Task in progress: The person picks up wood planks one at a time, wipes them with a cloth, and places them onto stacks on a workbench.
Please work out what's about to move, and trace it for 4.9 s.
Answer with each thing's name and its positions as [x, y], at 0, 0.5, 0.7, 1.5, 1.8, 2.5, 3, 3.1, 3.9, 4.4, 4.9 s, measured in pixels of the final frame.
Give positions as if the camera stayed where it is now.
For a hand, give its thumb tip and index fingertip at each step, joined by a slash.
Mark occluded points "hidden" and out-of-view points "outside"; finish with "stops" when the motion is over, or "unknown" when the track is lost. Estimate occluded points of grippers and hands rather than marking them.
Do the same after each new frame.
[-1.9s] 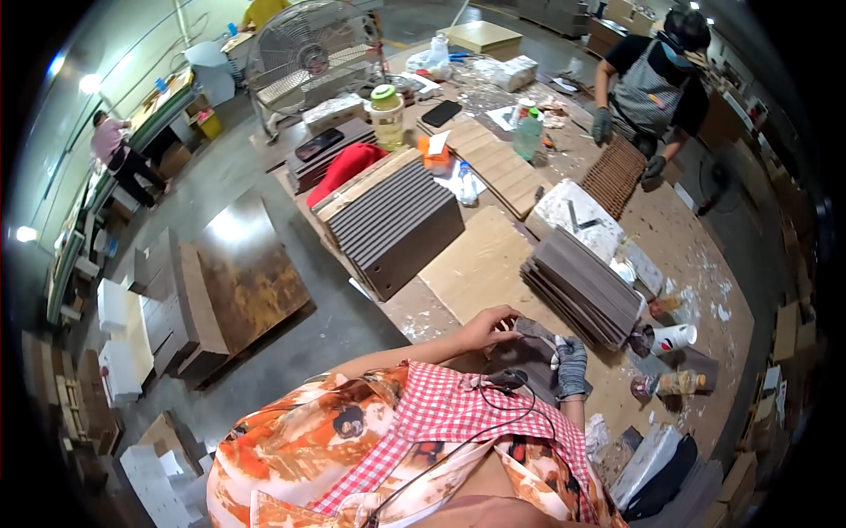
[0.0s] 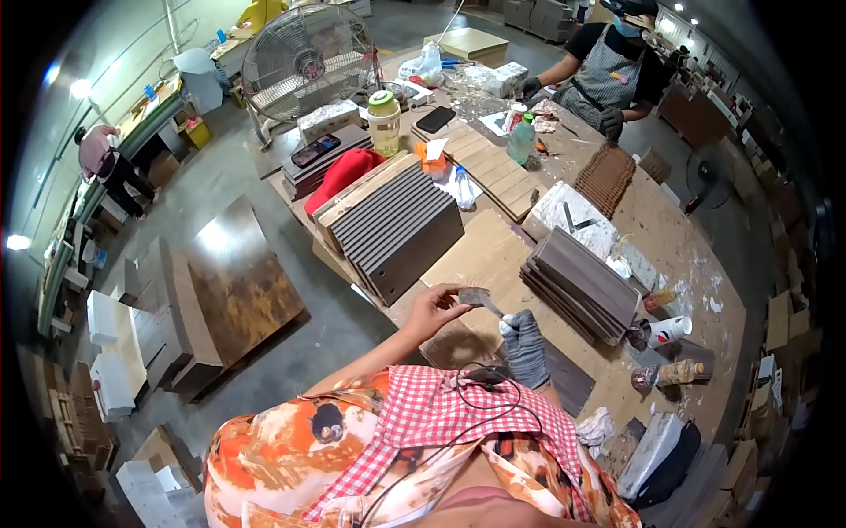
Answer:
small grey sandpaper piece: [475, 297] [480, 310] [493, 314] [503, 340] [509, 345] [541, 342] [533, 342] stops
left hand: [469, 306]/[468, 287] [466, 319]/[468, 301] [480, 321]/[484, 305] [489, 345]/[499, 330] [492, 346]/[502, 332] [527, 349]/[538, 332] [521, 346]/[528, 332] stops
right hand: [505, 325]/[509, 325] [506, 336]/[512, 333] [514, 346]/[521, 342] [538, 356]/[538, 357] [542, 356]/[543, 355] [558, 376]/[563, 377] [570, 377]/[574, 377] [589, 371]/[592, 372] [642, 329]/[643, 330] [674, 363]/[683, 362] [632, 369]/[649, 363]

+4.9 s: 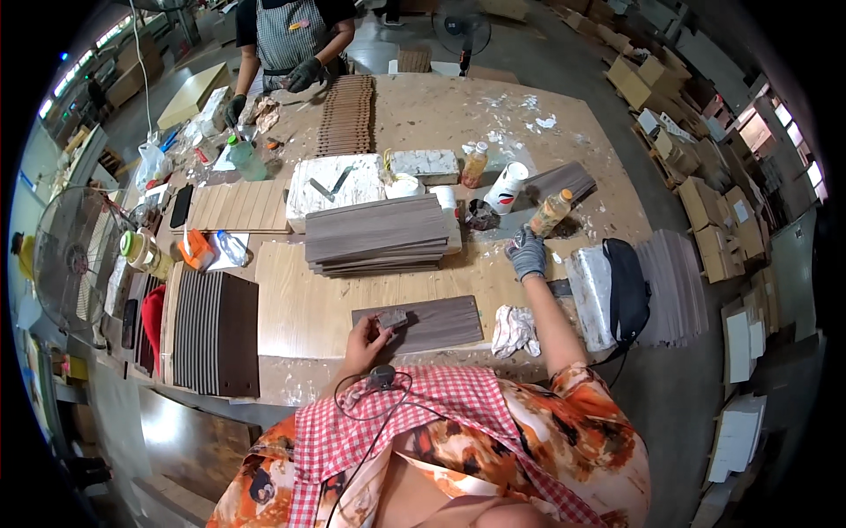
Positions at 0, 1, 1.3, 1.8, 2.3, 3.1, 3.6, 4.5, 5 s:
small grey sandpaper piece: [391, 318] [394, 319] [395, 320] [394, 319] [397, 318] [399, 317] [400, 318] [400, 314] [431, 320]
white Pepsi-logo container: [506, 187] [503, 190] [515, 183] [502, 205] [491, 204] stops
right hand: [508, 246]/[520, 227] [503, 180]/[514, 163] [526, 163]/[541, 151] [519, 188]/[538, 173] [497, 186]/[510, 166] [502, 185]/[518, 166] [492, 191]/[501, 165] [411, 326]/[406, 317] [430, 326]/[429, 318]

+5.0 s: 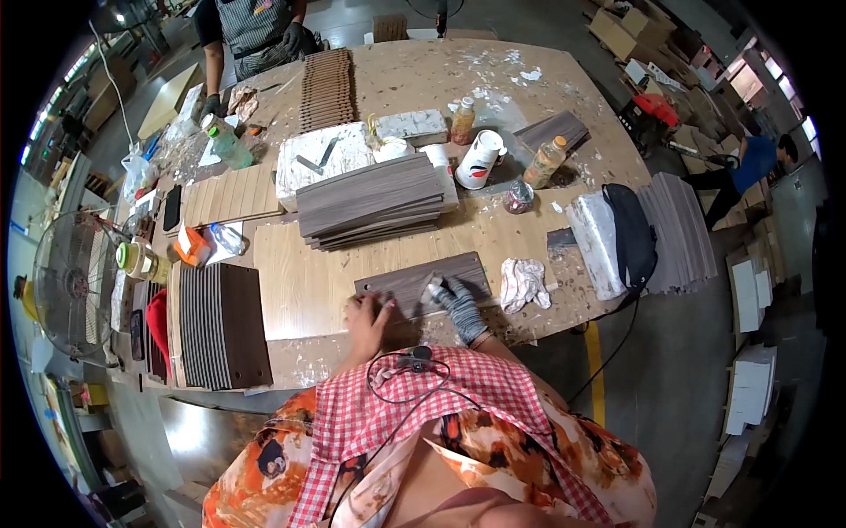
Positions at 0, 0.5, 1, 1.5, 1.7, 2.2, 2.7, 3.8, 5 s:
small grey sandpaper piece: [434, 281] [475, 268] [482, 271] [491, 255] [484, 252] [491, 252] [482, 241] [429, 263] [377, 306]
left hand: [391, 308]/[375, 298] [383, 316]/[354, 300] [361, 296]/[363, 292] [363, 303]/[365, 299] [364, 302]/[364, 300] [368, 306]/[369, 299] [372, 303]/[373, 296] [380, 301]/[384, 290] [330, 278]/[379, 273]
right hand: [433, 288]/[432, 280] [473, 269]/[473, 264] [493, 267]/[488, 266] [488, 257]/[493, 248] [484, 253]/[489, 245] [487, 254]/[492, 246] [475, 251]/[479, 235] [421, 275]/[424, 248] [386, 318]/[373, 292]

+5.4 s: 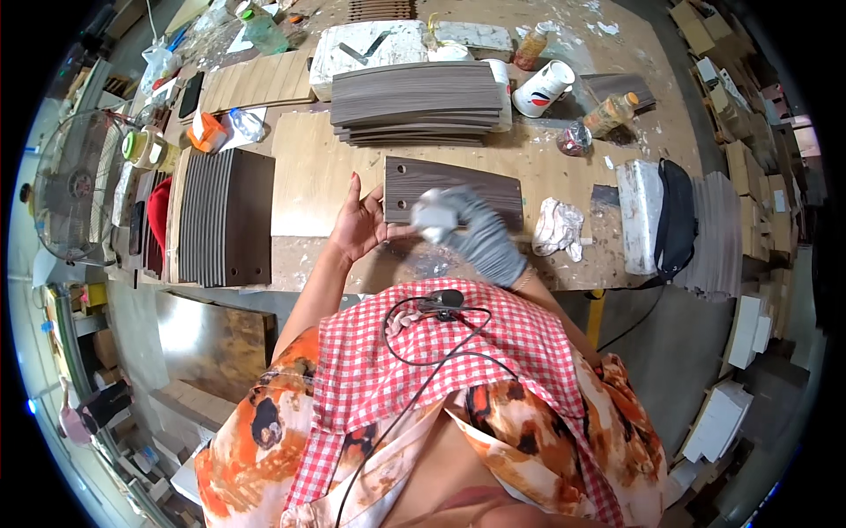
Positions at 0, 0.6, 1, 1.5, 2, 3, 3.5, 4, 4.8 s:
small grey sandpaper piece: [435, 215] [569, 187] [563, 195] [551, 209] [557, 198] [601, 163] [597, 156] stops
grey-brown wood plank with holes: [453, 191] [452, 199] [462, 209] [460, 219] [452, 214] [451, 211] [457, 213] [447, 210] [458, 211]
white wiping cloth: [559, 228] [559, 228] [559, 228] [559, 228] [559, 228] [559, 228] [559, 228] [568, 231] [536, 209]
left hand: [353, 174]/[404, 179] [384, 199]/[397, 188] [390, 215]/[398, 201] [392, 230]/[405, 219] [383, 223]/[391, 208] [383, 215]/[378, 179] [375, 222]/[395, 193] [364, 206]/[367, 187] [405, 202]/[399, 197]
right hand: [431, 232]/[433, 196] [577, 189]/[574, 180] [574, 191]/[563, 186] [560, 212]/[550, 201] [568, 197]/[550, 189] [594, 162]/[604, 167] [595, 166]/[601, 164] [540, 228]/[546, 213] [543, 178]/[538, 180]

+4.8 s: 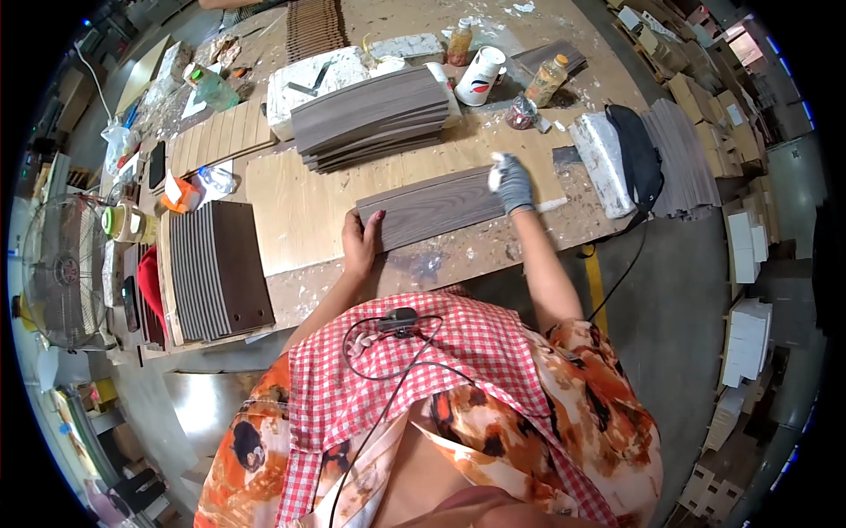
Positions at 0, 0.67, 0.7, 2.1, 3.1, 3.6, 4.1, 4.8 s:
grey-brown wood plank with holes: [432, 207] [423, 206] [430, 207] [429, 203] [418, 222] [417, 224] [417, 218] [413, 215]
white wiping cloth: [500, 173] [412, 186] [438, 182] [535, 187] [439, 208] [477, 171] [464, 149] [433, 233]
left hand: [380, 213]/[374, 211] [381, 223]/[368, 215] [381, 221]/[368, 214] [373, 214]/[360, 200] [383, 279]/[380, 265] [388, 277]/[375, 269] [379, 265]/[365, 250] [377, 259]/[374, 252]
right hand: [501, 155]/[497, 159] [396, 192]/[392, 180] [411, 184]/[406, 173] [530, 182]/[524, 172] [429, 209]/[419, 204] [466, 161]/[458, 155] [461, 139]/[456, 130] [429, 246]/[416, 247]

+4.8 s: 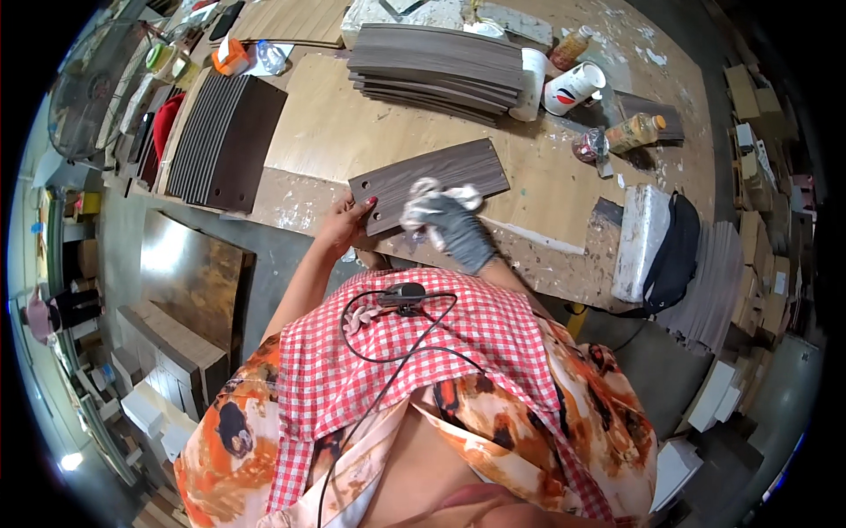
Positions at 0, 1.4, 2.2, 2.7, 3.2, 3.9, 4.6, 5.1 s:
grey-brown wood plank with holes: [430, 181] [458, 48] stops
white wiping cloth: [434, 207] [545, 84] [563, 86] [519, 176] [514, 177] [524, 188] [434, 162] [529, 190]
grey-brown wood plank with holes: [246, 144] [246, 144] [246, 144] [261, 138] [266, 163] [456, 201] [466, 182] [459, 180]
left hand: [373, 202]/[375, 195] [294, 191]/[282, 171] [254, 175]/[222, 161] [250, 189]/[228, 165] [230, 200]/[233, 197] [407, 173]/[409, 181] [394, 160]/[404, 168] [384, 147]/[401, 159]
right hand: [428, 219]/[415, 212] [552, 69]/[561, 56] [571, 85]/[561, 65] [512, 170]/[512, 158] [518, 179]/[510, 165] [525, 196]/[526, 177] [427, 177]/[423, 156] [534, 190]/[533, 177]

